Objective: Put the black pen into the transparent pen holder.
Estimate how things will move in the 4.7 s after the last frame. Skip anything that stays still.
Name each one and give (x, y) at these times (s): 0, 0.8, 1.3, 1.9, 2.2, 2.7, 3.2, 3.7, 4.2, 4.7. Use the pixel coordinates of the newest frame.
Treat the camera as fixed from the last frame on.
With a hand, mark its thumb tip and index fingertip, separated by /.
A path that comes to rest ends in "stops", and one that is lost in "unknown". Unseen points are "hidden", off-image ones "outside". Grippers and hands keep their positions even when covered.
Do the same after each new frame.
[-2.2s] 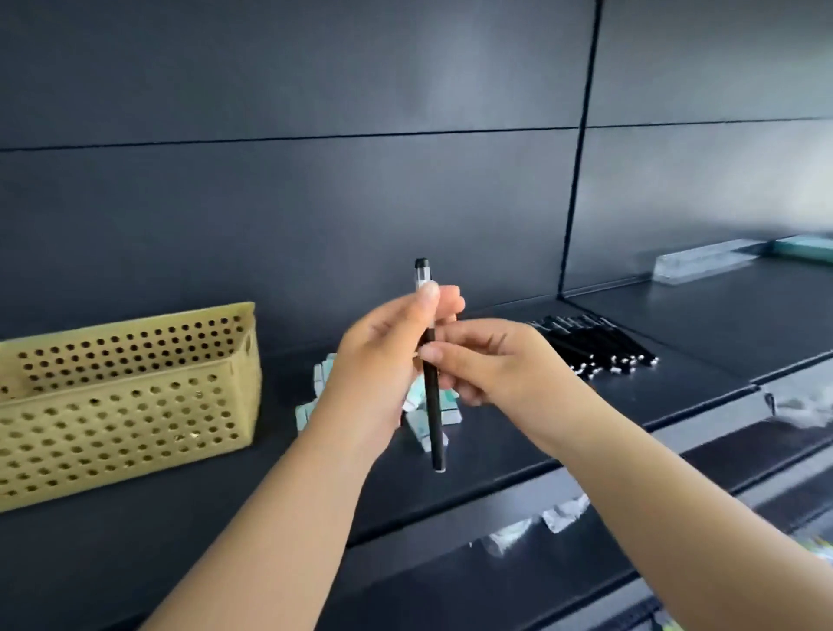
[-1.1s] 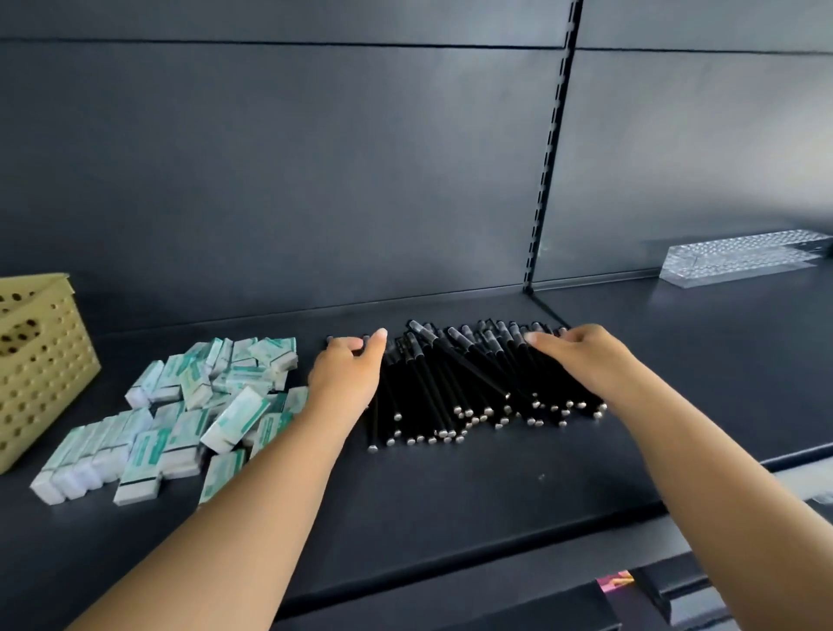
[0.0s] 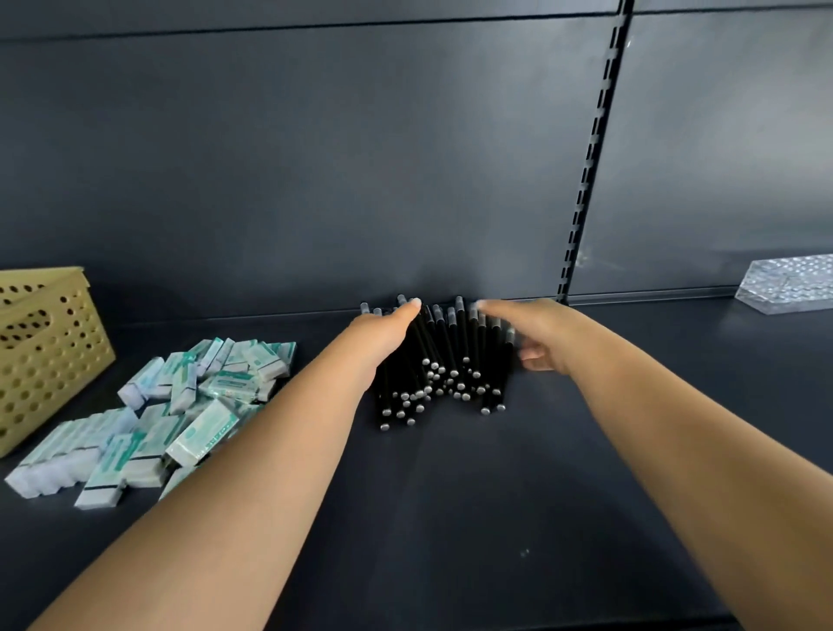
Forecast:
bunch of black pens: (442, 362) (450, 336) (453, 344) (756, 363) (778, 365) (742, 369) (745, 368) (720, 356) stops
black pen: hidden hidden hidden hidden hidden hidden hidden hidden (650, 342) (758, 339)
black pen: hidden hidden hidden hidden hidden hidden hidden hidden (644, 389) (759, 363)
left hand: (418, 296)/(399, 303) (449, 274)/(421, 315) (461, 283)/(453, 317) (776, 282)/(690, 325) (755, 291)/(674, 334) (729, 303)/(638, 296) (695, 309)/(622, 304) (678, 346)/(608, 371) (655, 329)/(664, 337) (752, 346)/(787, 337)
right hand: (470, 300)/(488, 316) (441, 276)/(435, 313) (442, 286)/(432, 317) (736, 293)/(701, 328) (778, 291)/(733, 330) (758, 296)/(729, 322) (778, 310)/(820, 334) (785, 313)/(789, 328) (793, 306)/(795, 332) outside

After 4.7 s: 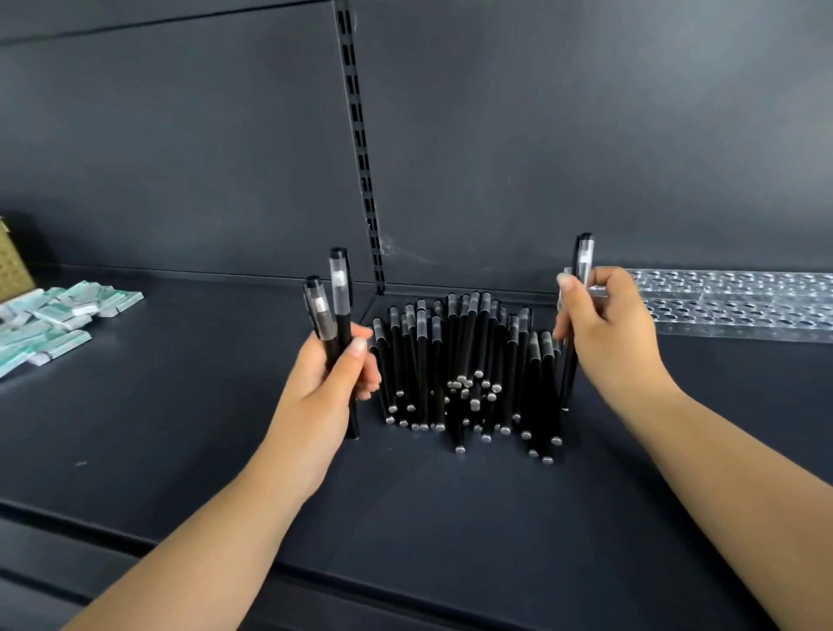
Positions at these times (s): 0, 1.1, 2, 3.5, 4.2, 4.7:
black pen: (575, 323) (633, 205) (594, 242) stops
black pen: (345, 332) (563, 244) (535, 238) (655, 189) (615, 243) (614, 241)
black pen: (332, 354) (557, 255) (526, 243) (591, 253) (573, 259) (571, 227)
left hand: (357, 340)/(372, 335) (578, 239)/(571, 247) (547, 234)/(560, 236) (608, 253)/(590, 280) (586, 252)/(580, 279) (579, 216)/(598, 241)
right hand: (561, 273)/(566, 284) (638, 187)/(636, 187) (586, 235)/(598, 257) (656, 161)/(656, 163) (606, 223)/(615, 237) (633, 182)/(642, 213)

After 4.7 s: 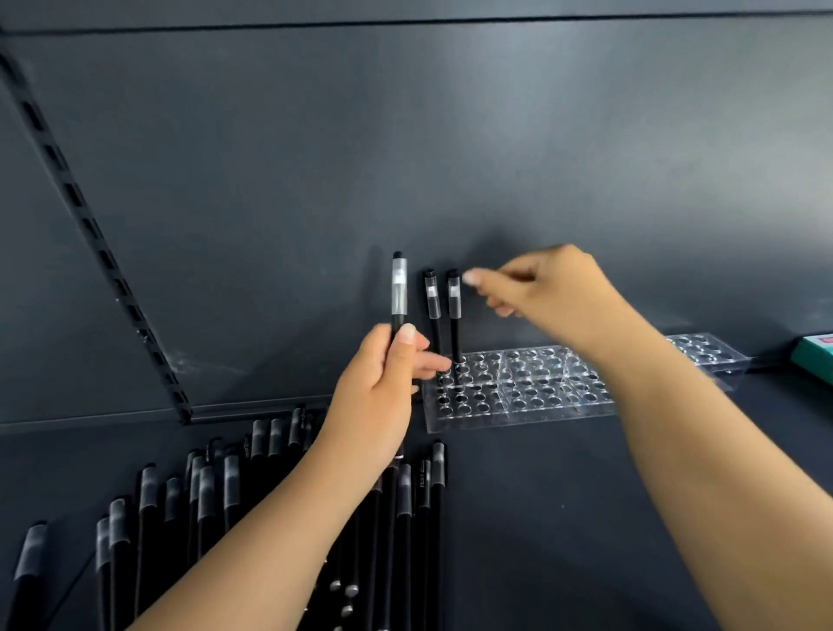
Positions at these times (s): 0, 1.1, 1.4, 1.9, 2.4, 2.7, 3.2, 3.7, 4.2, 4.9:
black pen: (398, 332) (479, 310) (473, 327) stops
black pen: hidden hidden hidden hidden hidden (113, 599) outside outside (514, 449) (544, 286)
black pen: hidden hidden hidden hidden hidden (142, 576) (48, 607) outside (321, 473) (471, 357)
black pen: hidden hidden hidden hidden hidden (100, 595) outside outside (301, 493) (464, 366)
left hand: (405, 319)/(432, 347) (477, 436)/(444, 419) (480, 413)/(462, 344) (391, 366)/(405, 367) (86, 540)/(22, 605) (148, 548)/(77, 552) (70, 571)/(45, 592) outside (332, 464)/(364, 457) (484, 357)/(479, 388)
right hand: (459, 272)/(478, 300) (469, 289)/(485, 289) (461, 303)/(478, 304) (449, 353)/(461, 340) outside/(147, 572) outside/(156, 589) outside/(164, 593) outside (508, 370)/(512, 367) (538, 257)/(534, 251)

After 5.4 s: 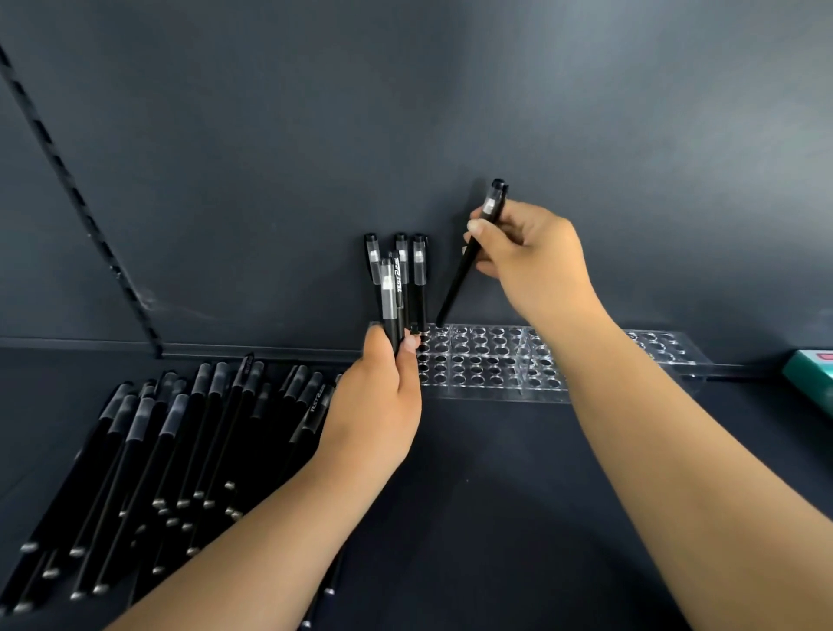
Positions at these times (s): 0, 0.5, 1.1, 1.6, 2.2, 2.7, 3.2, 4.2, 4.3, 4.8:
black pen: (470, 254) (445, 294) (440, 300) stops
black pen: (401, 328) (396, 325) (402, 324) (462, 268) (499, 263) (476, 281) (470, 299) stops
black pen: (392, 338) (389, 333) (393, 333) (420, 291) (419, 338) (413, 345) (412, 353) (505, 258) (505, 258) (479, 300)
left hand: (415, 332)/(403, 351) (412, 329)/(403, 361) (414, 321)/(412, 348) (442, 285)/(466, 305) (429, 328)/(412, 359) (424, 329)/(410, 368) (436, 330)/(416, 369) (491, 418)/(474, 334) (486, 413)/(475, 333) (483, 405)/(478, 333)
right hand: (474, 221)/(463, 225) (433, 266)/(435, 278) (427, 284)/(440, 279) (453, 241)/(451, 242) (504, 231)/(507, 204) (471, 268)/(457, 246) (466, 261)/(495, 269) (504, 221)/(516, 234) (502, 226)/(514, 239) (467, 281)/(490, 310)

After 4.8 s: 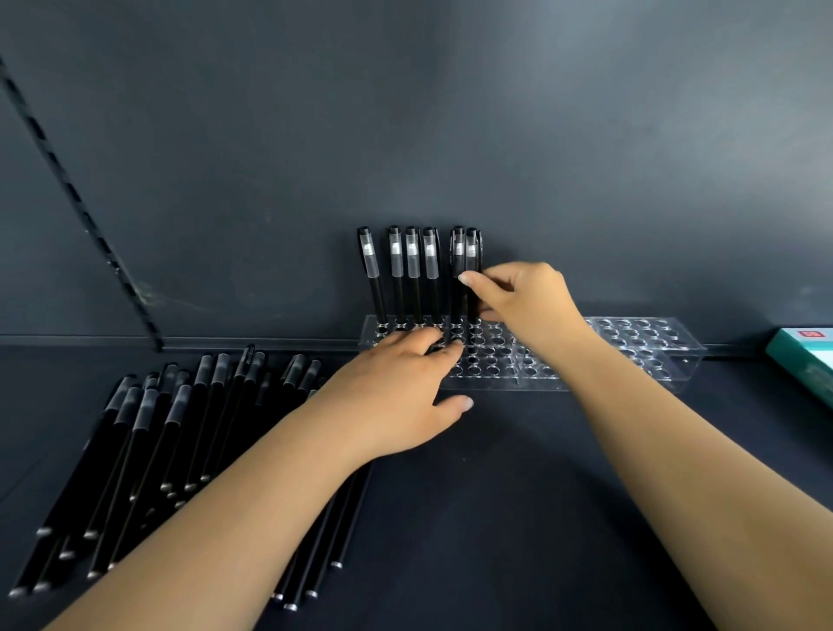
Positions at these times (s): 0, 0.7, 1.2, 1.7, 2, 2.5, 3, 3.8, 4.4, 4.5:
black pen: hidden hidden hidden hidden (103, 450) (89, 501) (135, 517) (505, 322) (511, 244) (507, 245)
black pen: hidden hidden hidden (99, 440) (32, 415) outside outside (464, 314) (404, 317) (411, 323)
black pen: hidden hidden hidden hidden (66, 457) (5, 540) (15, 554) (482, 327) (395, 309) (412, 308)
left hand: (478, 387)/(471, 319) (204, 346)/(213, 354) (138, 448)/(94, 426) (122, 445)/(97, 445) (70, 415)/(86, 433) outside/(70, 536) (118, 598)/(158, 580) (511, 374)/(519, 359) (428, 321)/(440, 327) (428, 322)/(446, 332)
right hand: (460, 269)/(483, 297) (309, 333)/(340, 343) outside/(108, 454) (46, 576)/(101, 464) (69, 568)/(111, 466) outside outside (492, 297)/(490, 297) (517, 221)/(510, 225) (513, 224)/(515, 228)

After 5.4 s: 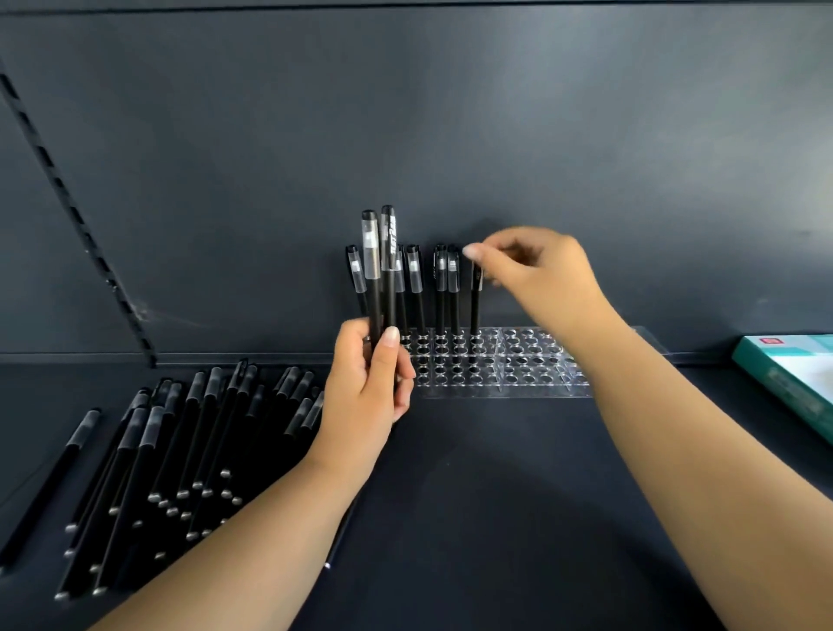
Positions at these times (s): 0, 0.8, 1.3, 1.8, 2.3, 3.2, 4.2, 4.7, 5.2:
black pen: (375, 302) (505, 269) (491, 300) stops
black pen: (389, 299) (397, 303) (400, 311) (403, 307) (502, 283) (509, 303) (472, 317) stops
small bunch of black pens: hidden hidden hidden hidden hidden hidden hidden (111, 463) (74, 483)
left hand: (394, 327)/(402, 337) (404, 336)/(430, 354) (397, 337)/(420, 342) (413, 333)/(426, 345) (461, 370)/(453, 332) (476, 393)/(456, 329) (71, 427)/(18, 490) (129, 455)/(88, 437) (70, 491)/(60, 473)
right hand: (460, 243)/(472, 257) (493, 265)/(498, 255) (485, 303)/(508, 322) (427, 281)/(426, 293) (483, 278)/(495, 271) (500, 306)/(502, 297) (81, 516)/(134, 443) (89, 556)/(137, 469) (84, 559)/(132, 482)

